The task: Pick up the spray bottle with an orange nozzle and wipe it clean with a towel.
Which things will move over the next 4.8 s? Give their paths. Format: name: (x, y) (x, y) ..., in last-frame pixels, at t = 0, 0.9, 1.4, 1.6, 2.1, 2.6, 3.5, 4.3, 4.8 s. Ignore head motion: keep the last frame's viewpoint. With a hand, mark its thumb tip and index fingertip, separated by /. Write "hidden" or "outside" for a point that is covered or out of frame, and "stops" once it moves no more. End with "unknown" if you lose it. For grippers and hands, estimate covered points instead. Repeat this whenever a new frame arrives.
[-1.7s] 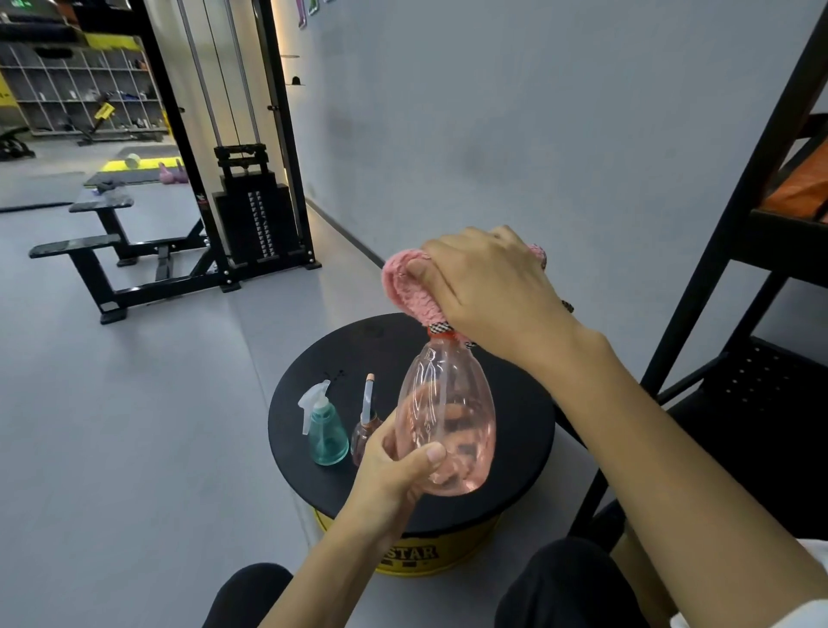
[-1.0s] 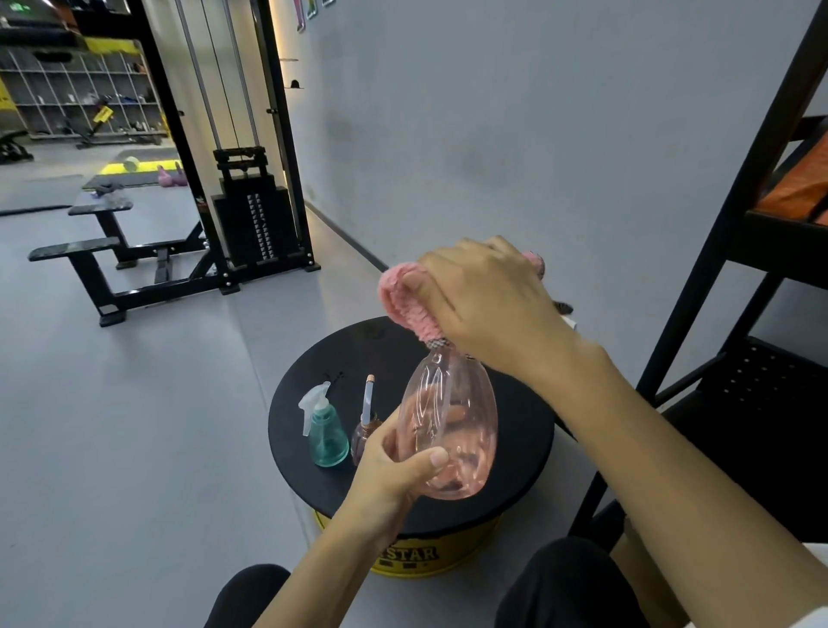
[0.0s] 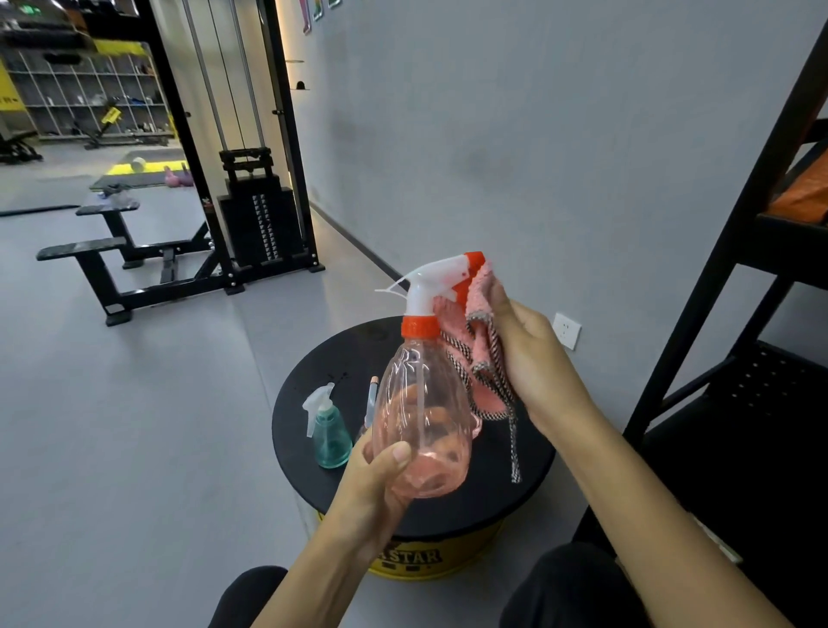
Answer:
pink spray bottle with white and orange nozzle: (422, 392) (439, 401) (436, 401) (420, 395) (421, 387) (428, 389) (439, 394) (434, 391) (429, 384)
pink towel with checkered trim: (479, 343) (469, 314) (467, 317) (462, 338) (465, 331) (468, 329) (473, 316) (473, 335) (470, 339)
left hand: (431, 460)/(444, 393) (460, 474)/(464, 405) (453, 474)/(462, 406) (434, 466)/(450, 402) (436, 453)/(450, 393) (442, 453)/(453, 395) (455, 470)/(463, 404) (453, 460)/(454, 400) (446, 447)/(454, 394)
right hand: (491, 279)/(447, 312) (488, 278)/(496, 338) (478, 281)/(493, 340) (473, 311)/(488, 359) (476, 303)/(488, 354) (479, 303)/(489, 355) (484, 280)/(488, 333) (488, 303)/(480, 349) (487, 313)/(485, 359)

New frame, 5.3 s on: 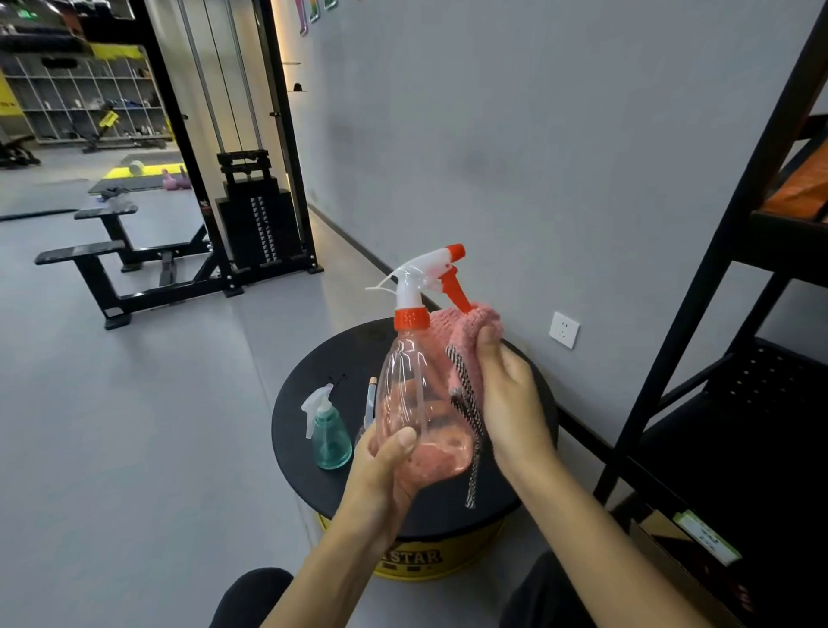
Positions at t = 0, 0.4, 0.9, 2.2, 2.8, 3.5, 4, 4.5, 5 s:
pink spray bottle with white and orange nozzle: (418, 381) (424, 385) (410, 375) (432, 391) (423, 387) (426, 386) (439, 388) (423, 392) (440, 376)
pink towel with checkered trim: (462, 352) (454, 355) (448, 361) (456, 340) (445, 339) (446, 328) (465, 331) (439, 336) (472, 328)
left hand: (440, 451)/(449, 395) (455, 451)/(444, 401) (439, 421)/(435, 379) (451, 444)/(454, 406) (451, 438)/(445, 402) (452, 430)/(445, 394) (454, 451)/(462, 401) (459, 438)/(451, 402) (443, 426)/(467, 395)
right hand: (483, 323)/(442, 336) (471, 333)/(437, 350) (452, 352)/(438, 386) (465, 314)/(436, 341) (448, 338)/(441, 323) (455, 319)/(444, 329) (466, 303)/(427, 319) (451, 320)/(440, 336) (469, 312)/(432, 317)

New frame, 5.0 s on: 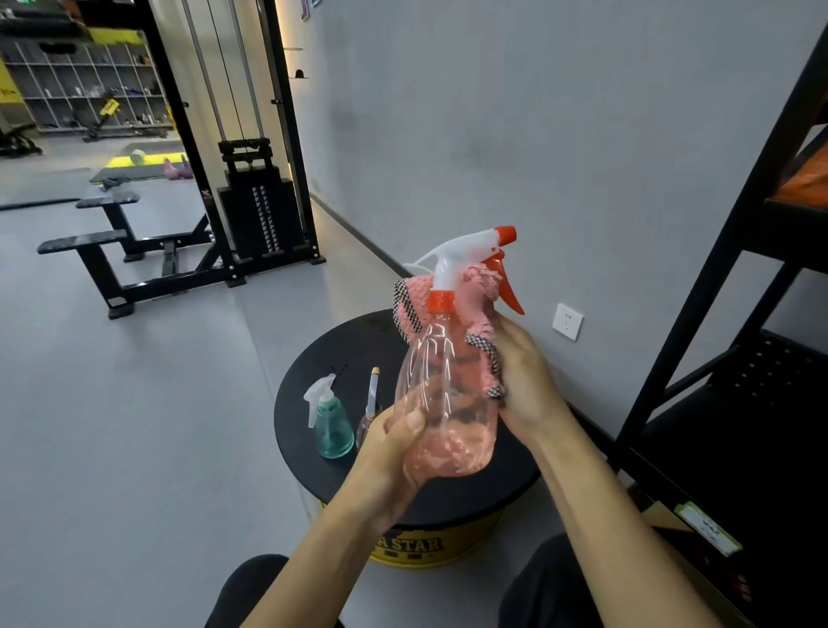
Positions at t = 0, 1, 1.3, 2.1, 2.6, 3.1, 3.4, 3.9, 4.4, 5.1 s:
pink spray bottle with white and orange nozzle: (444, 365) (415, 309) (435, 327) (445, 332) (431, 328) (427, 333) (439, 348) (443, 358) (445, 364) (421, 388)
pink towel with checkered trim: (476, 317) (465, 382) (489, 380) (471, 425) (480, 439) (476, 375) (482, 346) (490, 395) (492, 390) (509, 407)
left hand: (446, 415)/(471, 385) (436, 364)/(411, 319) (454, 392)/(428, 336) (466, 398)/(432, 335) (452, 389)/(418, 330) (453, 386)/(424, 341) (457, 400)/(437, 358) (460, 409)/(436, 360) (467, 414)/(435, 371) (444, 431)/(408, 385)
right hand: (474, 301)/(436, 306) (468, 359)/(425, 347) (486, 355)/(446, 346) (491, 363)/(436, 364) (496, 398)/(449, 386) (473, 369)/(457, 347) (488, 348)/(474, 305) (495, 370)/(458, 361) (490, 374)/(460, 360) (525, 392)/(506, 376)

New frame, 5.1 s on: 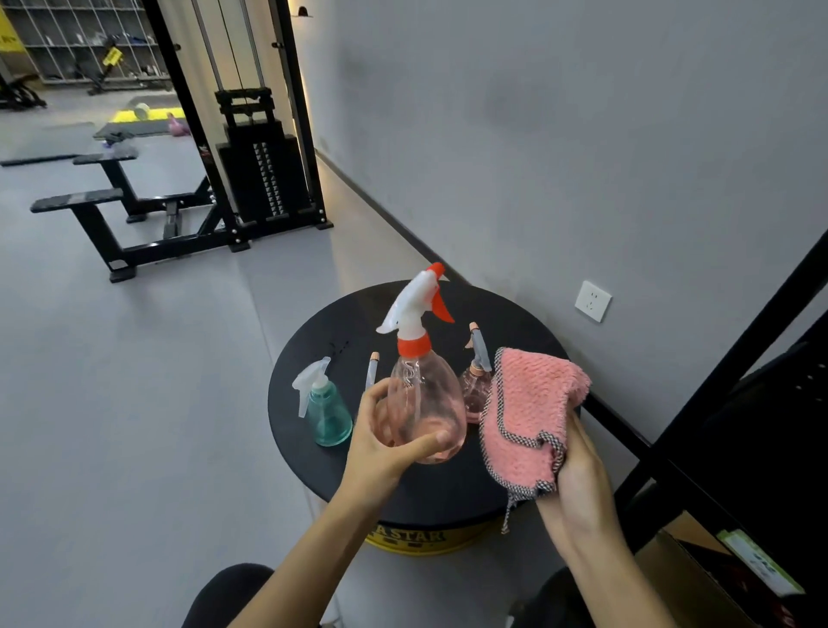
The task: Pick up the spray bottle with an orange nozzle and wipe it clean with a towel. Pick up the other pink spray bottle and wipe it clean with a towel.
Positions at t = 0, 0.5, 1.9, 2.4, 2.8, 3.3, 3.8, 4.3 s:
pink spray bottle with white and orange nozzle: (423, 388) (426, 406) (421, 433) stops
pink towel with checkered trim: (530, 417) (532, 397) (541, 383) (557, 379) (573, 379) (568, 369) (484, 322) (413, 388)
pink spray bottle with grey and peach nozzle: (476, 385) (476, 385) (476, 385) (475, 382) (479, 384) (495, 365) (446, 321) (406, 311)
left hand: (449, 447)/(408, 382) (454, 441)/(414, 401) (485, 418)/(462, 391) (501, 400)/(458, 375) (500, 405)/(469, 377) (516, 387)/(488, 359) (459, 345)/(477, 317) (402, 333)/(427, 320)
right hand: (552, 401)/(528, 377) (548, 383)/(531, 369) (562, 378)/(547, 360) (571, 383)/(566, 363) (588, 381)/(583, 362) (584, 351)/(561, 349) (487, 327)/(508, 249) (420, 413)/(435, 309)

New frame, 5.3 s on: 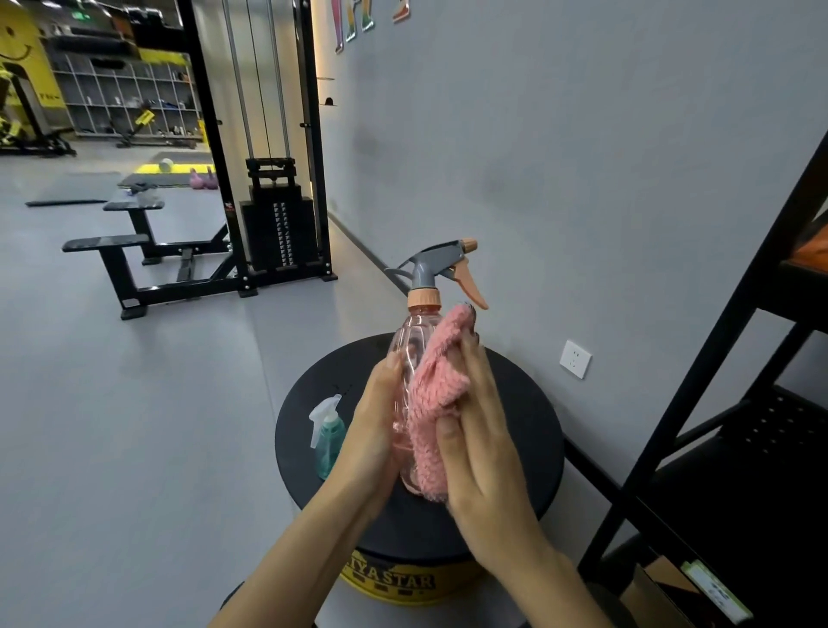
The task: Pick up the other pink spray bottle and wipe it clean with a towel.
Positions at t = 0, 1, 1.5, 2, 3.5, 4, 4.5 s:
pink towel with checkered trim: (437, 395) (475, 378) (485, 385) (469, 389) (452, 405) (452, 389) (469, 359)
pink spray bottle with grey and peach nozzle: (411, 360) (438, 390) (444, 392) (431, 377) (417, 367) (418, 371) (434, 377)
left hand: (406, 352)/(431, 351) (431, 373)/(462, 380) (427, 387)/(456, 390) (411, 377)/(454, 376) (392, 361)/(444, 369) (417, 368)/(449, 370) (429, 383)/(464, 375)
right hand: (442, 399)/(462, 325) (485, 366)/(476, 319) (488, 378)/(479, 330) (452, 406)/(486, 319) (440, 425)/(464, 346) (454, 395)/(467, 324) (472, 355)/(479, 296)

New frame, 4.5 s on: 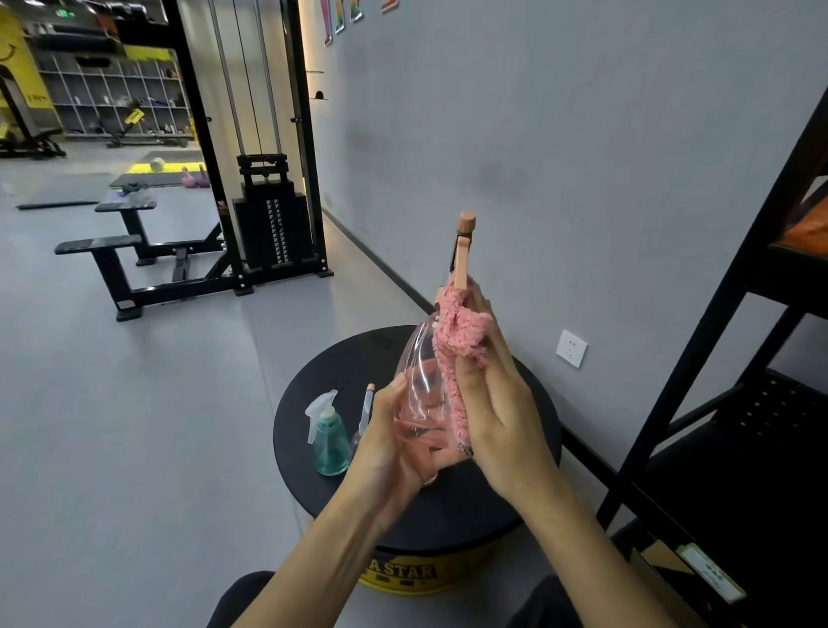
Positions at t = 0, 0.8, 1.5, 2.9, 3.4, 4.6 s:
pink towel with checkered trim: (458, 350) (442, 403) (443, 370) (466, 353) (463, 344) (477, 377)
pink spray bottle with grey and peach nozzle: (424, 369) (408, 361) (409, 376) (429, 371) (428, 370) (432, 378)
left hand: (419, 375)/(455, 366) (382, 360)/(420, 349) (393, 377)/(436, 371) (446, 411)/(465, 389) (437, 403)/(460, 379) (440, 413)/(461, 391)
right hand: (460, 346)/(467, 286) (445, 409)/(458, 336) (449, 369)/(455, 305) (468, 352)/(461, 300) (466, 339)/(467, 288) (482, 372)/(462, 345)

